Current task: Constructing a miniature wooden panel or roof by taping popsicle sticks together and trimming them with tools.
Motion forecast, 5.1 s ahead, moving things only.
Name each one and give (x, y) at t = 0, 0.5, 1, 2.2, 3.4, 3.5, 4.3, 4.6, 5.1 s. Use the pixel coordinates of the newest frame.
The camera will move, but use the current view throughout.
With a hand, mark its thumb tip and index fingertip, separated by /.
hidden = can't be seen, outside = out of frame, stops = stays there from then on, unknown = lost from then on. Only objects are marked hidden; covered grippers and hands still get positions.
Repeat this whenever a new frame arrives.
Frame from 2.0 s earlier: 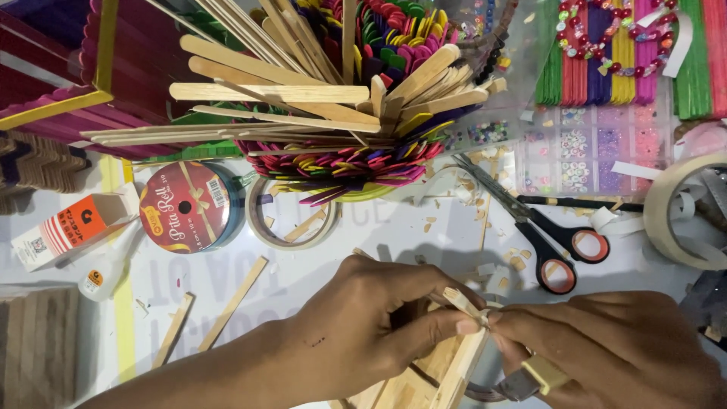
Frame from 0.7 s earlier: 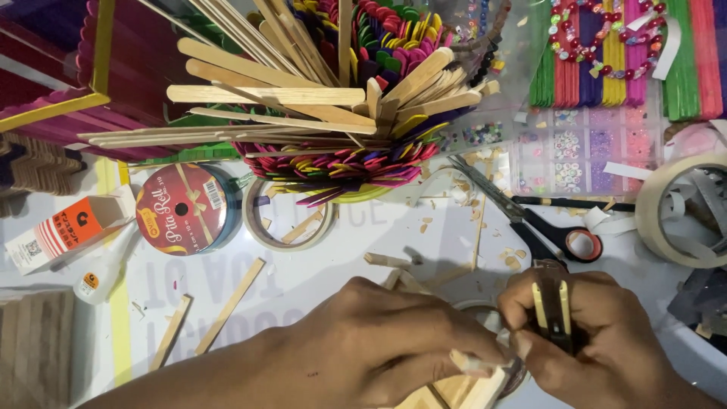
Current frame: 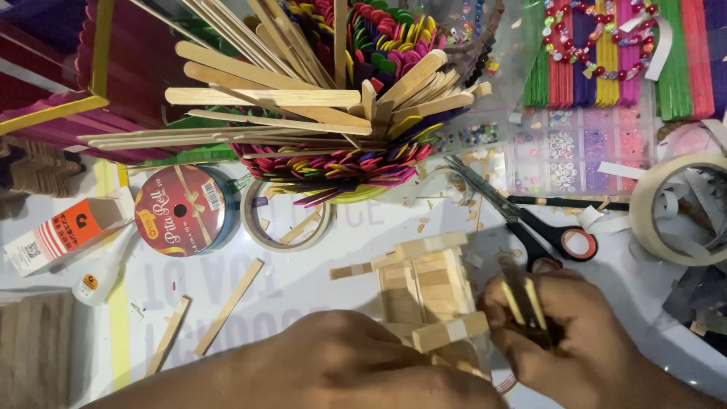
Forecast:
popsicle stick panel with legs: (426, 307) (404, 299) (431, 321) (321, 263) (392, 369) (400, 361) (411, 365) stops
yellow utility knife: (523, 301) (593, 232) (596, 177) (586, 167) (576, 182) stops
plain wooden popsicle stick: (443, 279) (443, 279) (443, 279) (443, 279) (536, 228) (562, 232) (572, 359) (552, 340) (530, 339)
left hand: outside/(487, 408) outside/(483, 389) (379, 395)/(388, 364) (289, 352)/(242, 302) (357, 309)/(371, 269) (366, 305)/(376, 259) (419, 298)/(427, 252) (428, 288)/(428, 254) (433, 318)/(456, 248)
right hand: (495, 336)/(513, 348) (562, 235)/(571, 222) (591, 187)/(582, 152) (592, 204)/(577, 121) (535, 265)/(547, 235) (547, 280)/(569, 193) outside/(582, 236) (538, 390)/(548, 258) outside/(510, 342)

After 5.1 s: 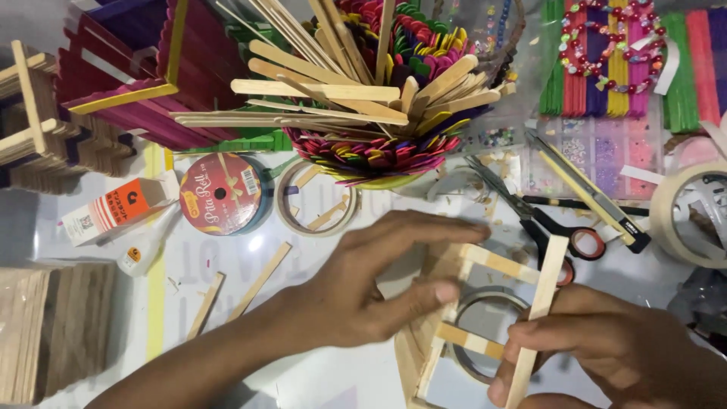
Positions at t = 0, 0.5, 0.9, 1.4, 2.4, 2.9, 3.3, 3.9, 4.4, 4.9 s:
popsicle stick panel with legs: (437, 329) (395, 317) (453, 306) (426, 289) (368, 277) (403, 274) stops
plain wooden popsicle stick: (537, 318) (711, 323) (656, 275) (529, 285) (407, 287) (365, 272) stops
left hand: (453, 288)/(475, 229) (408, 393)/(410, 253) (394, 349)/(394, 296) (352, 311)/(367, 279) (344, 291)/(326, 276) (348, 285)/(328, 277) (353, 282)/(330, 278) (356, 283)/(330, 276) (356, 281)/(333, 277) (355, 282)/(336, 276)
right hand: outside/(519, 319) (669, 305)/(682, 265) (659, 265)/(651, 268) (586, 291)/(553, 241) (478, 298)/(468, 282) (474, 288)/(464, 273) (473, 286)/(461, 275) (468, 286)/(460, 270) (474, 289)/(463, 272) (467, 296)/(452, 271)

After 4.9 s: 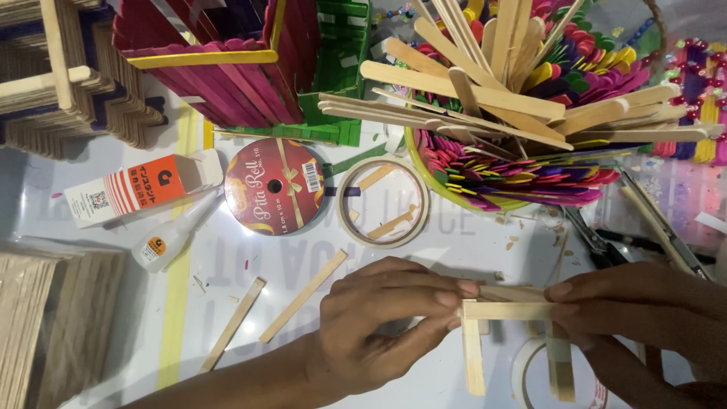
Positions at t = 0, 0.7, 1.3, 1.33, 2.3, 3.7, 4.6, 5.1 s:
popsicle stick panel with legs: (511, 307) (537, 312) (537, 306) (537, 306) (536, 309) (536, 320) (470, 299) (470, 295)
plain wooden popsicle stick: (523, 310) (541, 305) (539, 315) (539, 314) (535, 319) (540, 403) (474, 385) (479, 382)
left hand: (461, 313)/(453, 308) (444, 316)/(446, 303) (438, 309)/(438, 307) (437, 309)/(438, 306) (443, 313)/(445, 311) outside/(493, 331) (485, 399)/(452, 352) (495, 394)/(476, 373)
right hand: (570, 336)/(561, 309) (662, 307)/(636, 271) (642, 327)/(627, 304) (642, 327)/(627, 304) (634, 326)/(618, 320) outside/(620, 388) outside/(539, 363) (568, 394)/(539, 356)

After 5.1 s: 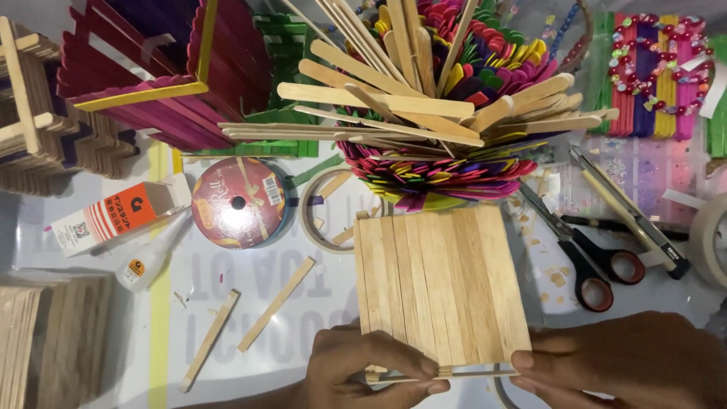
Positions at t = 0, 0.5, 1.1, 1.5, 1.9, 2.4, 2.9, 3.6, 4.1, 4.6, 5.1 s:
popsicle stick panel with legs: (438, 290) (461, 283) (442, 272) (441, 274) (439, 277) (440, 276) (434, 285) (429, 284) (418, 285) (410, 300) (415, 309)
plain wooden popsicle stick: (449, 375) (476, 364) (445, 346) (445, 346) (445, 348) (443, 347) (447, 362) (418, 357) (418, 361) (409, 380) (436, 399)
left hand: (446, 386)/(427, 366) (440, 380)/(445, 343) (388, 359)/(390, 336) (385, 356)/(391, 336) (406, 367)/(391, 315) (402, 354)/(390, 301) (433, 377)/(446, 330) (407, 361)/(405, 289) (397, 359)/(385, 342) (393, 370)/(394, 372) (428, 403)/(428, 390)
right hand: (550, 382)/(515, 345) (566, 375)/(543, 331) (523, 373)/(526, 359) (521, 378)/(509, 344) (516, 357)/(506, 331) (524, 365)/(506, 329) (513, 381)/(496, 354) (470, 371)/(476, 343) (522, 275)/(497, 228) (494, 269)/(479, 243) (504, 279)/(481, 259)

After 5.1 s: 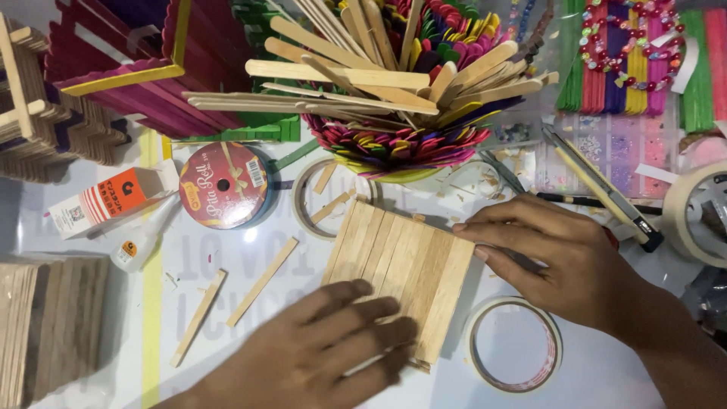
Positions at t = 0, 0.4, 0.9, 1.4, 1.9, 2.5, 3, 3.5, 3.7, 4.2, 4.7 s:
popsicle stick panel with legs: (395, 282) (395, 280) (407, 277) (403, 276) (405, 275) (364, 285) (369, 350) stops
plain wooden popsicle stick: (411, 362) (382, 344) (352, 325) (340, 237) (354, 224) (318, 221) (316, 229) stops
thin white tape roll: (513, 343) (513, 343) (513, 343) (513, 343) (513, 343) (512, 344) (532, 326) (505, 257) (512, 268) (523, 254) (540, 265)
left hand: (403, 365)/(403, 354) (435, 372)/(413, 368) (313, 315)/(298, 279) (334, 337)/(321, 255) (349, 336)/(352, 272) (266, 302)/(299, 267) (550, 357)/(538, 286) (452, 250)/(458, 228) (492, 278)/(509, 238) (497, 257)/(484, 234) (518, 276)/(516, 245)
right hand: (482, 252)/(459, 233) (482, 252)/(461, 233) (512, 303)/(501, 280) (448, 377)/(449, 364) (500, 286)/(477, 257) (497, 312)/(481, 291) (536, 313)/(535, 280) (536, 280)/(557, 236) (525, 289)/(542, 263) (589, 269)/(588, 261) (599, 295)/(591, 265)

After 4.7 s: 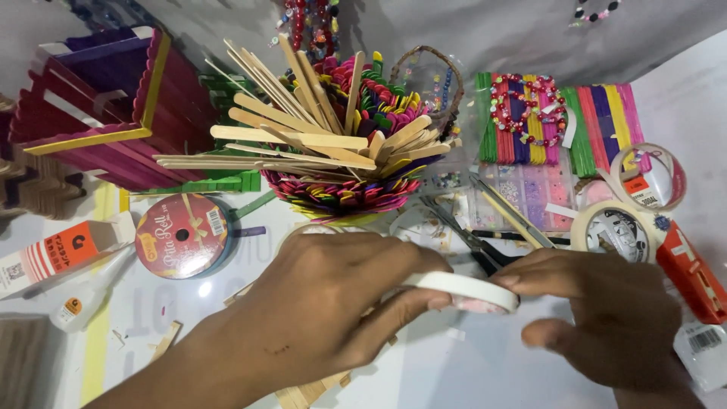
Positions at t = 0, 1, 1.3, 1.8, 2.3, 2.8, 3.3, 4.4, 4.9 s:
thin white tape roll: (463, 292) (450, 298) (444, 296) (473, 283) (456, 317) (453, 327) (447, 309) (429, 271) (417, 260)
left hand: (441, 301)/(440, 276) (437, 298)/(421, 283) (414, 282)/(419, 276) (411, 292)/(429, 280) (432, 286)/(438, 286) (440, 297)/(442, 295) (424, 276)/(433, 277) (462, 325)/(428, 291) (443, 299)/(423, 284)
right hand: (518, 316)/(512, 291) (460, 318)/(477, 291) (456, 318)/(480, 298) (488, 297)/(501, 277) (465, 329)/(484, 309) (466, 351)/(477, 332) (465, 340)/(476, 319) (466, 296)/(471, 292) (488, 295)/(491, 287)

